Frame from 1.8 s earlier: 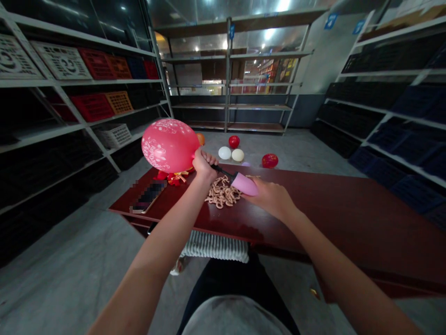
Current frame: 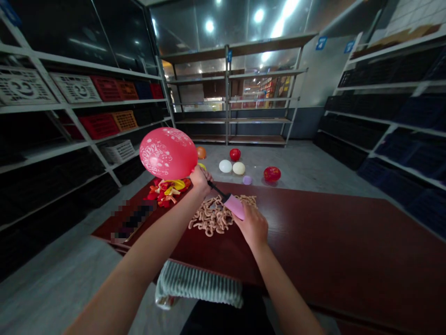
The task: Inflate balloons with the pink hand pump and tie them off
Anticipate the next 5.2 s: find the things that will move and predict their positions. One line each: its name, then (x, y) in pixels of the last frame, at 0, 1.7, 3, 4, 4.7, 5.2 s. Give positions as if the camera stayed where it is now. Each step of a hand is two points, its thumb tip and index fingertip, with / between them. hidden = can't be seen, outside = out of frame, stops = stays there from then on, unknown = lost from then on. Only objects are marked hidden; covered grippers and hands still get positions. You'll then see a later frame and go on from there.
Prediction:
red Happy Birthday balloon: (169, 154) (139, 159) (171, 157) (145, 148) (141, 155) (104, 122)
left hand: (204, 168)/(201, 173) (187, 167)/(186, 175) (211, 171)/(212, 180) (199, 164)/(199, 176) (191, 173)/(188, 183) (178, 152)/(178, 167)

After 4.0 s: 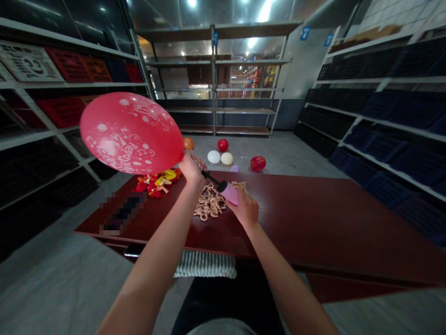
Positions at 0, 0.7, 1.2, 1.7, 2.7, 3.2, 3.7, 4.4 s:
red Happy Birthday balloon: (132, 133) (128, 141) (81, 99) (180, 134) (87, 96) (204, 103) (138, 126) (130, 89)
pink hand pump: (230, 194) (224, 196) (228, 195) (235, 191) (226, 190) (237, 187) (226, 193) (233, 188)
left hand: (191, 151)/(193, 162) (183, 161)/(181, 170) (169, 138)/(171, 153) (217, 155)/(218, 166) (170, 123)/(174, 142) (230, 142)/(228, 157) (186, 146)/(186, 158) (201, 124)/(204, 141)

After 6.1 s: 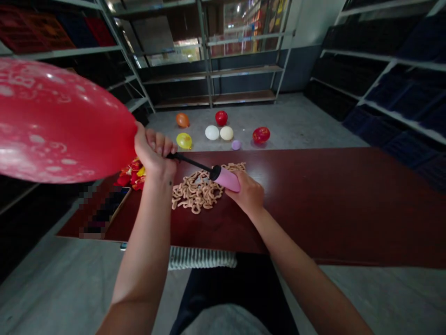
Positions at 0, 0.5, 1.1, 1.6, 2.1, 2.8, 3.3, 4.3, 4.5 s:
red Happy Birthday balloon: (59, 121) (133, 139) outside (99, 155) (103, 177) outside hidden (113, 141) (121, 147)
pink hand pump: (226, 179) (225, 179) (212, 190) (222, 190) (219, 190) (217, 191) (223, 193) (226, 186) (228, 188)
left hand: (141, 123)/(154, 148) (188, 151)/(189, 164) (118, 150)/(120, 166) (167, 159)/(172, 175) (165, 168)/(167, 181) (110, 160)/(118, 180) unknown
right hand: (228, 187)/(231, 174) (229, 187)/(232, 175) (226, 196)/(225, 185) (229, 198)/(230, 184) (227, 197)/(226, 184) (227, 198)/(228, 186) (231, 196)/(230, 188) (233, 193)/(234, 183) (234, 193)/(237, 183)

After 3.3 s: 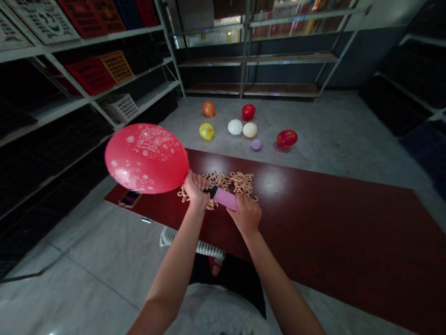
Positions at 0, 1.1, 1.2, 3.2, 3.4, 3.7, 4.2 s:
red Happy Birthday balloon: hidden (146, 145) (151, 150) (102, 185) (80, 167) (12, 194) (141, 147)
pink hand pump: (226, 198) (228, 195) (230, 197) (224, 206) (218, 210) (225, 207) (229, 203)

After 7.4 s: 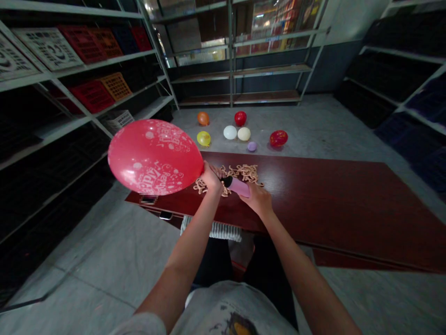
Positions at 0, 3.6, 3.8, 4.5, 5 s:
red Happy Birthday balloon: (155, 156) (263, 144) (249, 135) (264, 131) (272, 135)
pink hand pump: (240, 187) (297, 193) stops
left hand: (206, 160)/(210, 172) (242, 173)/(242, 176) (242, 168)/(242, 171) (247, 176)/(247, 173) (247, 152)/(245, 155)
right hand: (242, 192)/(246, 186) (251, 173)/(246, 171) (250, 167)/(246, 168) (256, 162)/(253, 163) (258, 159)/(255, 160)

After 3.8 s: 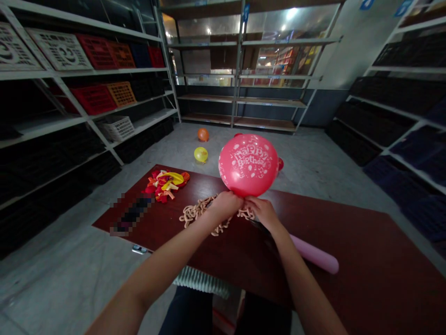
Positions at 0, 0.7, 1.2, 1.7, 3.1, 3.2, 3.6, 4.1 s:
red Happy Birthday balloon: (248, 166) (264, 164) (272, 170) (278, 167) (254, 173) (252, 173) (259, 172) (263, 172)
tan curved balloon clip: hidden hidden (249, 188) (244, 186) (241, 190) (243, 191) (245, 197) (248, 195)
left hand: (237, 202)/(237, 205) (242, 211)/(242, 207) (244, 187)/(242, 188) (243, 190)/(240, 188) (248, 199)/(252, 199) (248, 200)/(253, 200) (250, 202)/(249, 198) unknown
right hand: (245, 202)/(241, 202) (252, 196)/(249, 196) (255, 194)/(252, 194) (256, 194)/(253, 192) (249, 198)/(246, 197) (249, 199)/(246, 198) (257, 195)/(254, 197) (256, 196)/(251, 194)

